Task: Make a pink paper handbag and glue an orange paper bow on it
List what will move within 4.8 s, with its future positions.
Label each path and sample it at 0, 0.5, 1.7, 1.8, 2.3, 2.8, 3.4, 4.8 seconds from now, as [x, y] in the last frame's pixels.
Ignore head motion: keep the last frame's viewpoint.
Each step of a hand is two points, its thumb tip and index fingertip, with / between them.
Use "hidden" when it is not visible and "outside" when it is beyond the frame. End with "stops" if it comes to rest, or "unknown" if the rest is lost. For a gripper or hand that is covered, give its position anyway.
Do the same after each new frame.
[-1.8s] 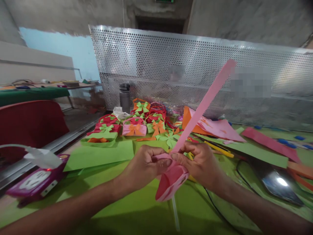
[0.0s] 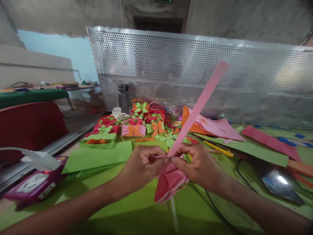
pink paper handbag with strip handle: [171, 179] [171, 178] [174, 147] [176, 145] [163, 140] [165, 137] [165, 136] [162, 134]
left hand: [170, 159]/[167, 167] [167, 162]/[167, 168] [154, 137]/[151, 128] [157, 140]/[154, 145] [166, 151]/[167, 168] [166, 152]/[166, 168] [168, 155]/[167, 171] [170, 157]/[168, 167]
right hand: [175, 159]/[171, 164] [174, 158]/[170, 164] [183, 139]/[182, 141] [187, 138]/[184, 139] [175, 158]/[171, 159] [175, 161]/[171, 161] [177, 157]/[176, 162] [165, 161]/[165, 160]

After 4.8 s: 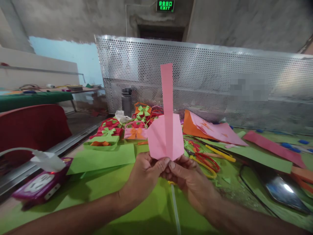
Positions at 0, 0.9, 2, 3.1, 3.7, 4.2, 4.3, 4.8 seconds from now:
pink paper handbag with strip handle: [165, 137] [166, 137] [164, 140] [173, 166] [172, 175] stops
left hand: [174, 160]/[171, 170] [169, 158]/[165, 171] [171, 163]/[168, 176] [172, 167]/[169, 171] [168, 164]/[173, 166] stops
right hand: [169, 164]/[168, 163] [170, 163]/[169, 162] [170, 160]/[172, 168] [183, 159]/[178, 158] [177, 166]/[172, 164] [179, 168]/[174, 171] stops

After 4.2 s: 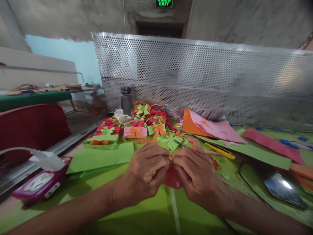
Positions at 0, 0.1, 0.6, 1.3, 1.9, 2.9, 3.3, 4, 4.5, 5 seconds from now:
pink paper handbag with strip handle: [172, 176] [173, 176] [173, 174] [173, 172] [172, 144] [175, 152] [177, 134] [162, 134] [153, 133] [150, 135]
yellow hot glue gun: [178, 173] [178, 173] [178, 173] [178, 173] [178, 173] [178, 173] [178, 173] [178, 173] [174, 169] [190, 133]
left hand: [167, 163]/[173, 170] [167, 162]/[173, 168] [166, 163]/[172, 167] [166, 162]/[174, 156] [155, 134]/[153, 140] [152, 134]/[155, 135] [153, 135]/[163, 134] [148, 130]/[147, 131] [146, 128]/[145, 131] [145, 128]/[143, 134]
right hand: [177, 166]/[172, 169] [178, 166]/[172, 169] [178, 165]/[172, 168] [178, 158]/[177, 164] [192, 170]/[183, 164] [196, 153]/[191, 155] [193, 131]/[196, 136] [184, 136]/[182, 143] [183, 181]/[175, 159] [188, 143]/[189, 140]

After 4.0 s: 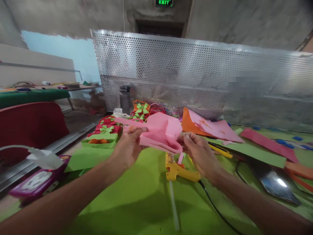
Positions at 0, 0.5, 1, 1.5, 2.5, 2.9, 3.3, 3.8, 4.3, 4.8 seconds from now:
pink paper handbag with strip handle: [161, 133] [152, 132] [150, 134] [153, 142] stops
yellow hot glue gun: [177, 171] [173, 168] [189, 132] [177, 151] [176, 155] stops
left hand: [147, 129]/[146, 130] [146, 127]/[144, 130] [144, 127]/[142, 133] [149, 134]/[147, 142] [150, 136]/[148, 145] stops
right hand: [183, 135]/[181, 141] [181, 180]/[174, 158] [187, 142]/[188, 139] [184, 167]/[175, 154] [188, 170]/[178, 162] [187, 170]/[182, 166] [188, 171]/[182, 166] [189, 171]/[183, 167] stops

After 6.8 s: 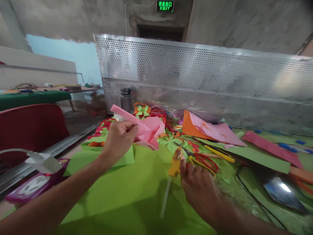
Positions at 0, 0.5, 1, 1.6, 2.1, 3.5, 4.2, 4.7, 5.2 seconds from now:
pink paper handbag with strip handle: hidden [154, 139] [163, 151] [178, 196] [174, 190] [171, 191] [172, 191] [172, 192] [166, 171]
yellow hot glue gun: [177, 163] [174, 169] [172, 173] hidden hidden hidden hidden hidden [184, 186]
right hand: [194, 179]/[181, 166] [190, 186]/[177, 180] [187, 176]/[181, 177] [172, 154]/[168, 152] [168, 148]/[167, 153] [175, 153]/[169, 161] [174, 154]/[168, 161] [173, 155]/[168, 161] [173, 145]/[170, 144]

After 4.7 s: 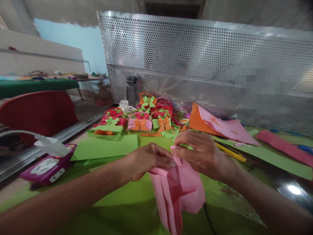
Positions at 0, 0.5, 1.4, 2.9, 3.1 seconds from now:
pink paper handbag with strip handle: [177, 187] [172, 165] [167, 166] [164, 139] [167, 141]
yellow hot glue gun: hidden [191, 184] [191, 184] [177, 168] [177, 169]
left hand: [181, 165]/[176, 168] [173, 149]/[170, 152] [178, 151]/[172, 155] [160, 130]/[157, 133] [162, 132]/[158, 135]
right hand: [180, 150]/[174, 156] [181, 138]/[177, 138] [177, 148]/[179, 153] [184, 183]/[178, 162] [189, 179]/[178, 162]

